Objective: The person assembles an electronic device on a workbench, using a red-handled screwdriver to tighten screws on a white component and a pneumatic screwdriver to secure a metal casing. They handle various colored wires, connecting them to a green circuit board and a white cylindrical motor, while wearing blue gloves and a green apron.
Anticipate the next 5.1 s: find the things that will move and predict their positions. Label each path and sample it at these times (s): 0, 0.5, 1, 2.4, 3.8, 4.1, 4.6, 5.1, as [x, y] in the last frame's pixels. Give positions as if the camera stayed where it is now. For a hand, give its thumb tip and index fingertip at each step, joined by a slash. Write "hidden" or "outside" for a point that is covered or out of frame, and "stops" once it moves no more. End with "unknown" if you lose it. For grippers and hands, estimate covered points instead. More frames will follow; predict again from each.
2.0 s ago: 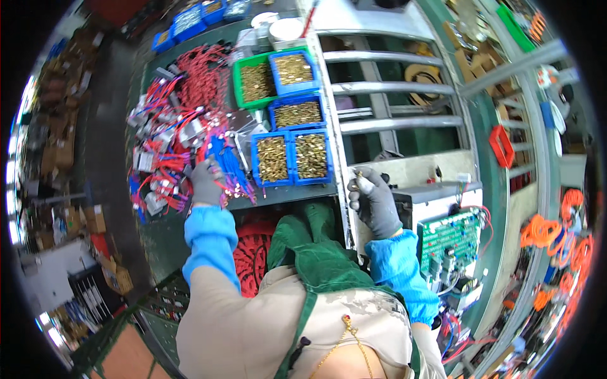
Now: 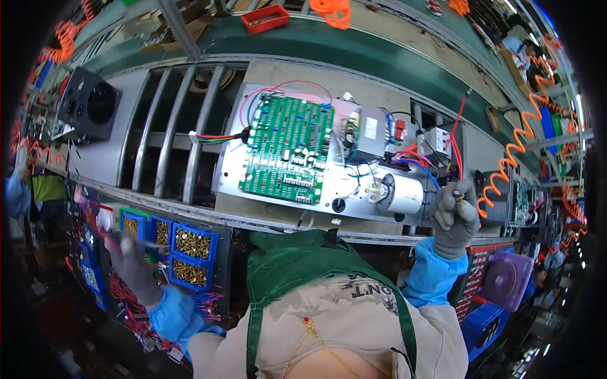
red wire with purple-sleeved terminal: [102, 232] [399, 158] [401, 149] [405, 221] [431, 187] [421, 197] [421, 199] [423, 184]
blue wire with purple-sleeved terminal: hidden [411, 160] [423, 164] [406, 236] [404, 257] [408, 255] [400, 253] [391, 252]
brass bolt: [459, 198] [464, 234] [439, 227] [424, 232] [429, 225] [423, 215] [416, 208] [413, 201]
left hand: [133, 245]/[137, 238] [382, 171]/[373, 164] [398, 169]/[398, 164] [406, 247]/[402, 236] [425, 190]/[435, 183] [413, 199]/[421, 194] [411, 197]/[425, 193] [416, 191]/[416, 178]
right hand: [466, 207]/[461, 194] [467, 241]/[463, 229] [441, 235]/[438, 225] [427, 236]/[430, 227] [427, 231]/[428, 223] [425, 224]/[420, 215] [416, 215]/[415, 207] [410, 207]/[416, 201]

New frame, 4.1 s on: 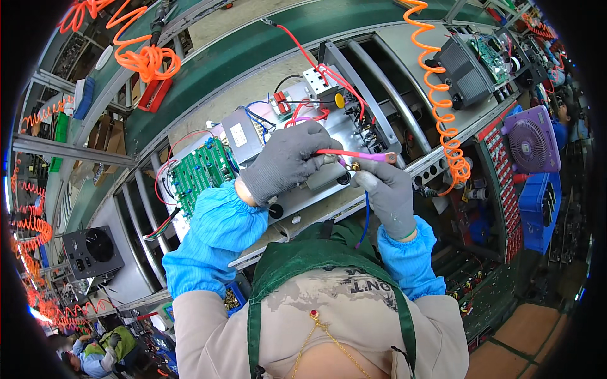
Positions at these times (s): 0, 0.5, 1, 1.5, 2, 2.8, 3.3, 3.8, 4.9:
red wire with purple-sleeved terminal: [338, 153] [343, 152] [340, 133] [340, 122] [335, 136] [329, 129] stops
blue wire with purple-sleeved terminal: [367, 218] [363, 219] [353, 222] [349, 219] [344, 215] [338, 207] [338, 205] [338, 204] [333, 205]
brass bolt: [355, 167] [350, 162] [345, 155] [338, 152] [338, 152] hidden hidden hidden hidden
left hand: [330, 161]/[337, 148] [330, 158]/[342, 143] [336, 146]/[330, 133] [336, 138]/[327, 132] [334, 139]/[334, 130] [329, 132]/[335, 119] stops
right hand: [362, 175]/[355, 168] [352, 170]/[350, 161] [347, 163]/[350, 153] [343, 163]/[343, 150] [345, 168]/[344, 151] [341, 152]/[336, 153] stops

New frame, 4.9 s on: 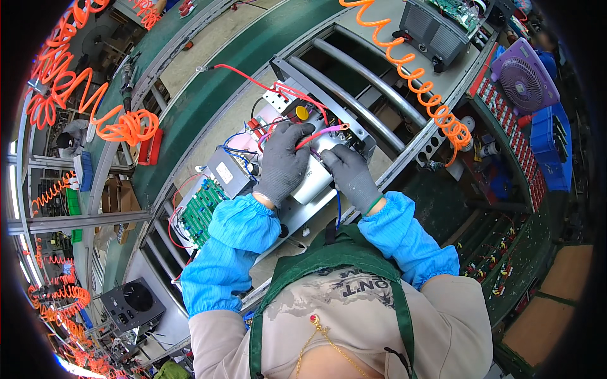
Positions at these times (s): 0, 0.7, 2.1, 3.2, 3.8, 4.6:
red wire with purple-sleeved terminal: [305, 141] [308, 140] [293, 177] [275, 203] [270, 203] [265, 202]
left hand: [307, 144]/[308, 130] [307, 141]/[309, 129] [290, 196]/[286, 169] [279, 216]/[270, 196] [297, 224]/[285, 201] [259, 209]/[252, 199]
right hand: [324, 157]/[325, 158] [326, 151]/[325, 152] [309, 156]/[298, 151] [280, 189]/[256, 181] [302, 211]/[280, 183] [269, 185]/[263, 179]

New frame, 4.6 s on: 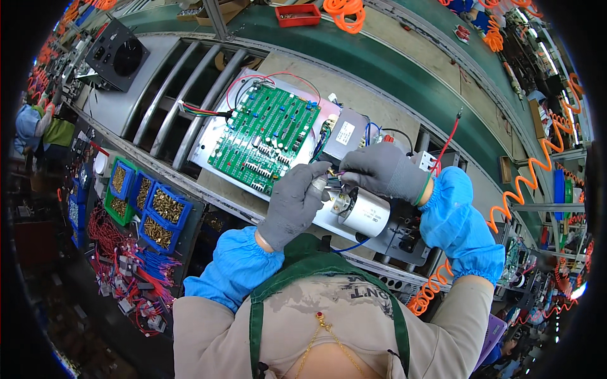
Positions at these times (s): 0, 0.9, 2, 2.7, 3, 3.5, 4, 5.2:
red wire with purple-sleeved terminal: [329, 184] hidden hidden [323, 233] [325, 232] hidden hidden [316, 232]
brass bolt: [336, 175] hidden hidden hidden hidden hidden hidden [346, 194]
left hand: [321, 181]/[326, 168] [335, 212]/[342, 195] [334, 214]/[340, 199] [340, 198]/[342, 199] [339, 196]/[340, 187] [339, 199]/[342, 185] [338, 198]/[340, 185] [340, 200]/[340, 196]
right hand: [346, 182]/[347, 171] [364, 191]/[352, 190] [366, 192]/[355, 191] [363, 194]/[352, 192] [363, 193]/[354, 189] [365, 193]/[355, 188] [357, 191]/[355, 189] [373, 118]/[366, 105]

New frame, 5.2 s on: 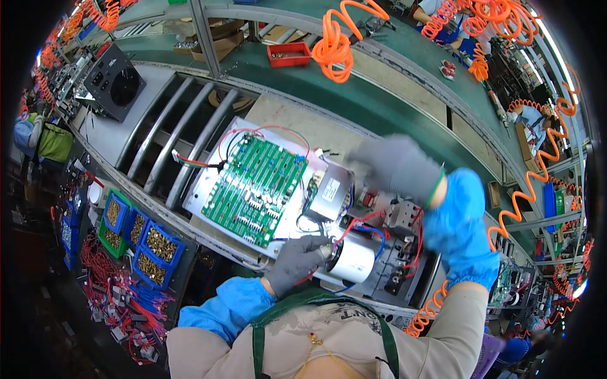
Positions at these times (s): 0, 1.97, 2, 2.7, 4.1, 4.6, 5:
red wire with purple-sleeved terminal: [305, 279] [324, 263] [324, 263] [325, 267] [330, 266] [315, 279] [315, 279]
black pneumatic screwdriver: [374, 26] [344, 233] [344, 232] [314, 244] [328, 218] [373, 171] [373, 65]
left hand: [329, 250]/[329, 245] [318, 258]/[317, 232] [317, 264]/[316, 242] [327, 272]/[328, 258] [318, 275]/[322, 250] [309, 169]/[332, 135] [339, 64]/[357, 37]
right hand: [362, 175]/[356, 161] [341, 237]/[344, 197] [339, 239]/[341, 202] [314, 255]/[311, 229] [317, 232]/[320, 202] [442, 175]/[415, 130] [416, 114]/[404, 74]

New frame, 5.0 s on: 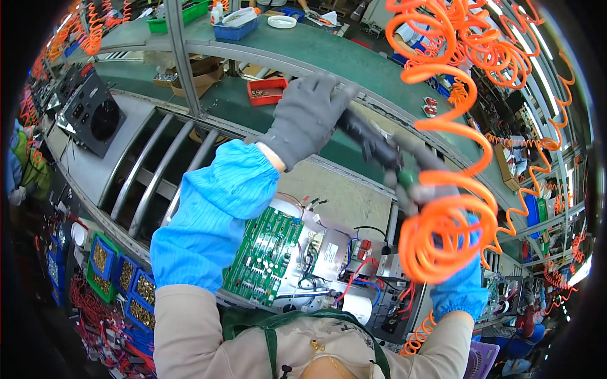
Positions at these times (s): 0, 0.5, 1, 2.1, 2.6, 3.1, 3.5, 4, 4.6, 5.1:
black pneumatic screwdriver: [375, 144] [400, 118] hidden hidden [421, 121] stops
silver combination wrench: [302, 296] [302, 296] [324, 292] [378, 350] [367, 329] [360, 334] [356, 332] [365, 335] [352, 329] [354, 330]
left hand: [334, 127]/[355, 101] [311, 168]/[324, 153] [299, 301]/[297, 294] [360, 323]/[378, 324] [369, 302]/[389, 303] [375, 312]/[382, 298] [376, 324]/[378, 312] [385, 324]/[387, 311] [383, 315]/[383, 306] [384, 320]/[381, 308]
right hand: [413, 194]/[400, 143] [396, 107]/[394, 100] [398, 302]/[395, 289] [382, 364]/[376, 358] [355, 348]/[359, 341] [347, 351]/[351, 344] [341, 350]/[347, 340] [356, 352]/[354, 345] [339, 345]/[344, 334] [340, 346]/[355, 334]

